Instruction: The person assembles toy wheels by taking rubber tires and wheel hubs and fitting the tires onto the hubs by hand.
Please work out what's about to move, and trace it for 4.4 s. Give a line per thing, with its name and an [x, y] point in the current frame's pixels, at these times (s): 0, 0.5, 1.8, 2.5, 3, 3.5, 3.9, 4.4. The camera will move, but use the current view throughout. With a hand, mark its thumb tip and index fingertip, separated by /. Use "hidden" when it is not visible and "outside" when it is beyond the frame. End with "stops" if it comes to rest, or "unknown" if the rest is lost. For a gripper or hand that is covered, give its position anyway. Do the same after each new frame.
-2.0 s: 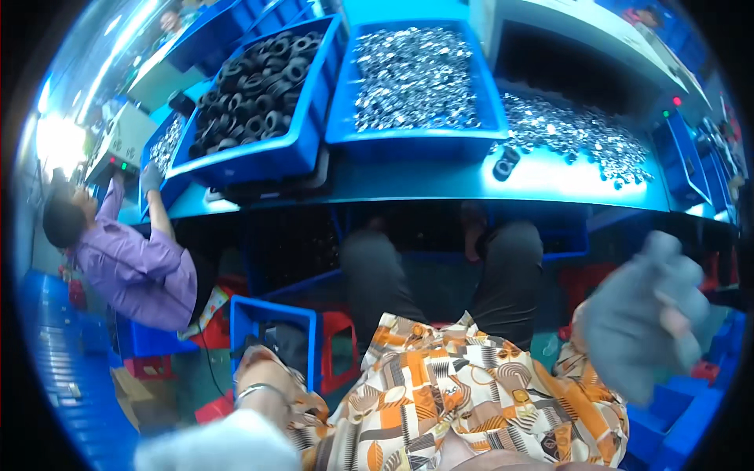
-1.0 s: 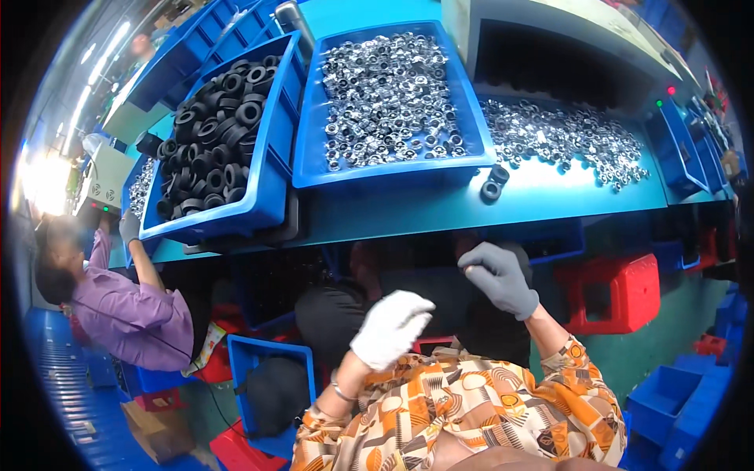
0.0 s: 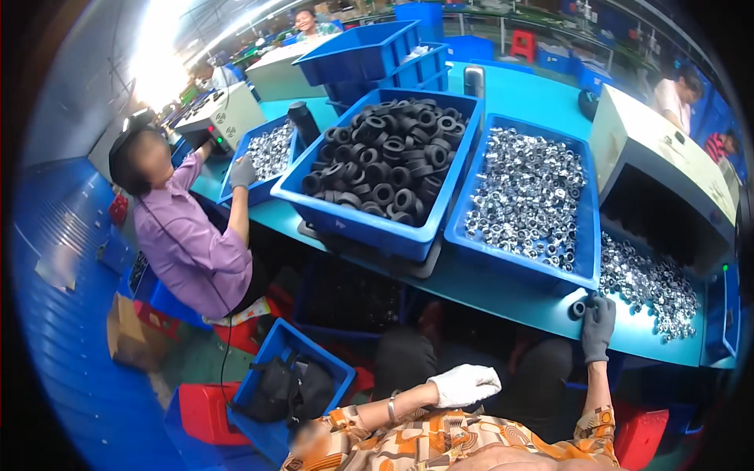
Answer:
black rubber tire: [577, 310] [577, 310] [575, 306] [519, 357] [513, 362] [504, 343] [499, 353] [500, 357]
chrome wheel hub: hidden hidden hidden hidden hidden [530, 340] [501, 360] [504, 361]
left hand: [497, 389]/[497, 386] [521, 381]/[521, 379] [523, 338]/[522, 359] [519, 354]/[521, 351] [510, 354]/[517, 350] [498, 342]/[501, 335] [497, 354]/[499, 347] [490, 356]/[499, 349]
right hand: [591, 311]/[595, 301] [609, 298]/[608, 293] [568, 314]/[581, 298] [560, 319]/[566, 305] [572, 294]/[575, 281] [532, 342]/[529, 332] [503, 365]/[506, 357] [511, 362]/[510, 356]

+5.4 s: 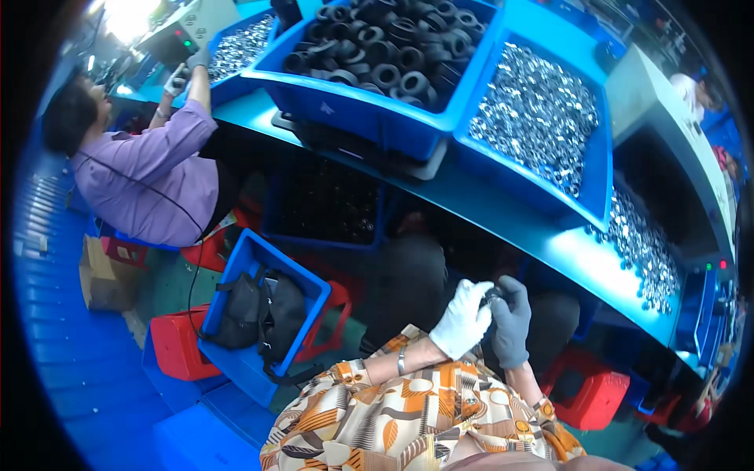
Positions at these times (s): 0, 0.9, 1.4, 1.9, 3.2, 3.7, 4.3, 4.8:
black rubber tire: [491, 297] [472, 301] hidden hidden hidden hidden hidden [465, 304]
chrome wheel hub: [490, 299] hidden hidden hidden hidden hidden hidden [466, 306]
left hand: [489, 309]/[491, 285] [473, 300]/[472, 295] [470, 304]/[469, 301] [464, 297]/[462, 288] [461, 309]/[457, 305] [467, 301]/[463, 296] [458, 309]/[456, 303] [465, 311]/[465, 300]
right hand: [494, 302]/[497, 290] [478, 299]/[472, 298] [472, 303]/[472, 306] [471, 298]/[468, 293] [462, 307]/[460, 309] [474, 300]/[469, 298] [462, 305]/[462, 307] [472, 310]/[470, 300]

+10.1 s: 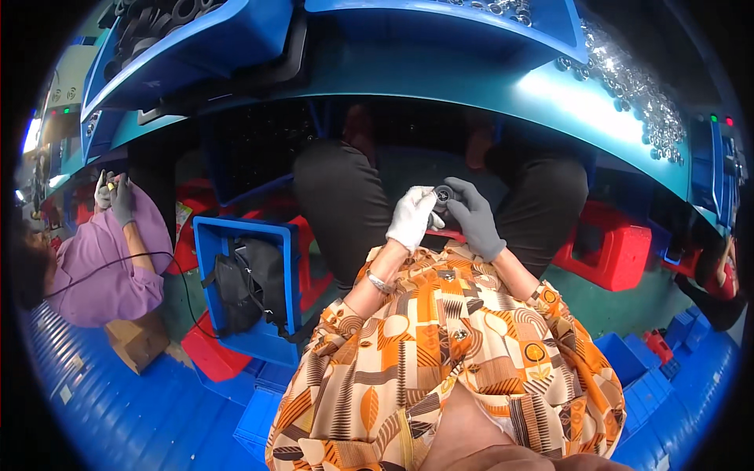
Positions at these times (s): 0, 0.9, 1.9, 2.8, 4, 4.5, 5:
black rubber tire: [443, 197] [450, 189] [447, 212] hidden hidden hidden hidden
black rubber tire: hidden [420, 211] hidden hidden [439, 207] [439, 192] hidden
chrome wheel hub: [443, 195] [450, 191] [448, 214] hidden hidden hidden hidden
chrome wheel hub: hidden hidden hidden [586, 79] [442, 204] hidden hidden
left hand: [433, 194]/[438, 193] [413, 180]/[426, 189] [436, 216]/[429, 210] [435, 225]/[433, 208] [436, 200]/[437, 194] [436, 186]/[437, 183] [450, 185]/[450, 183]
right hand: [451, 203]/[448, 183] [464, 186]/[447, 189] [454, 215]/[451, 212] [576, 78]/[586, 75] [444, 214]/[445, 201] [439, 201]/[442, 191] [440, 201]/[448, 191]

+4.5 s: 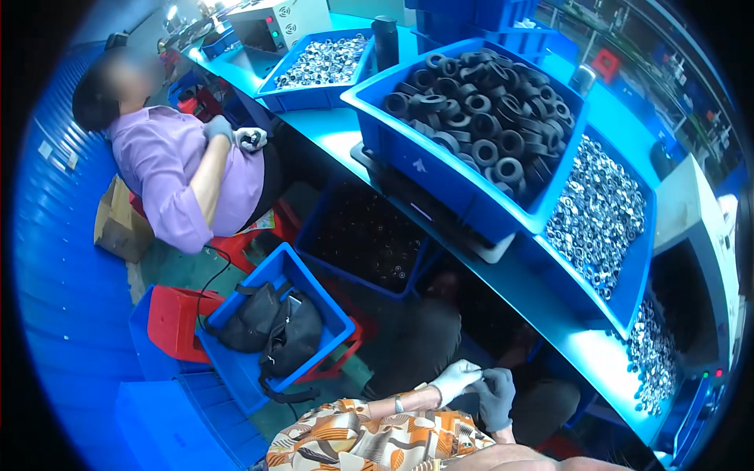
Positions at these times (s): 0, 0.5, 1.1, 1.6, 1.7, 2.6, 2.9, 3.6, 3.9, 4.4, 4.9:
left hand: [481, 373]/[481, 371] [487, 377]/[486, 376] [481, 375]/[484, 374] [483, 373]/[485, 374] [483, 373]/[485, 373] [472, 386]/[475, 369] [465, 388]/[471, 375] [480, 393]/[481, 381] stops
right hand: [478, 384]/[486, 378] [478, 384]/[488, 381] [471, 387]/[487, 382] [474, 382]/[489, 380] [474, 384]/[489, 381] [477, 377]/[483, 378] [479, 387]/[479, 389] [484, 393]/[486, 396] stops

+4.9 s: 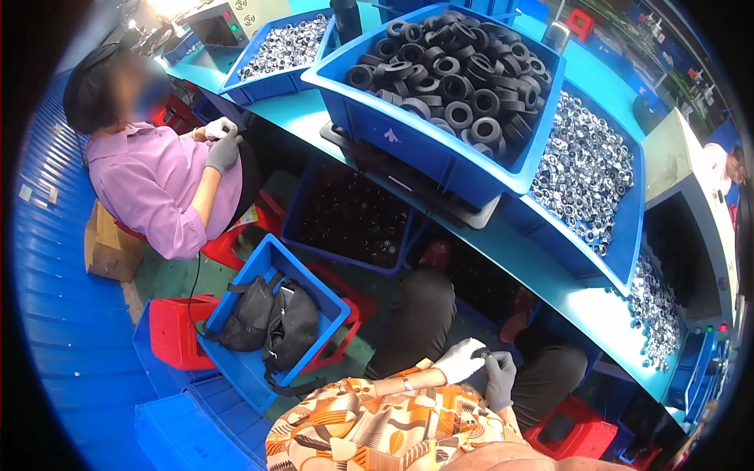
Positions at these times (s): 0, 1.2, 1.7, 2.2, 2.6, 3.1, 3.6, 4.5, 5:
black rubber tire: [482, 353] [486, 347] [483, 363] [472, 359] [474, 351] [478, 351] [467, 358] [464, 368] [475, 369]
chrome wheel hub: [485, 354] hidden [482, 366] [478, 359] [474, 353] [479, 354] hidden hidden [475, 369]
left hand: [484, 360]/[483, 349] [482, 356]/[488, 341] [472, 370]/[484, 352] [468, 364]/[473, 352] [470, 358]/[473, 345] [474, 356]/[474, 348] [468, 362]/[467, 357] [463, 370]/[460, 364] [471, 365]/[473, 366]
right hand: [491, 360]/[491, 364] [491, 355]/[493, 344] [479, 371]/[486, 359] [469, 365]/[471, 360] [477, 360]/[481, 347] [483, 360]/[484, 348] [474, 359]/[472, 357] [472, 374]/[469, 362] [465, 380]/[481, 363]

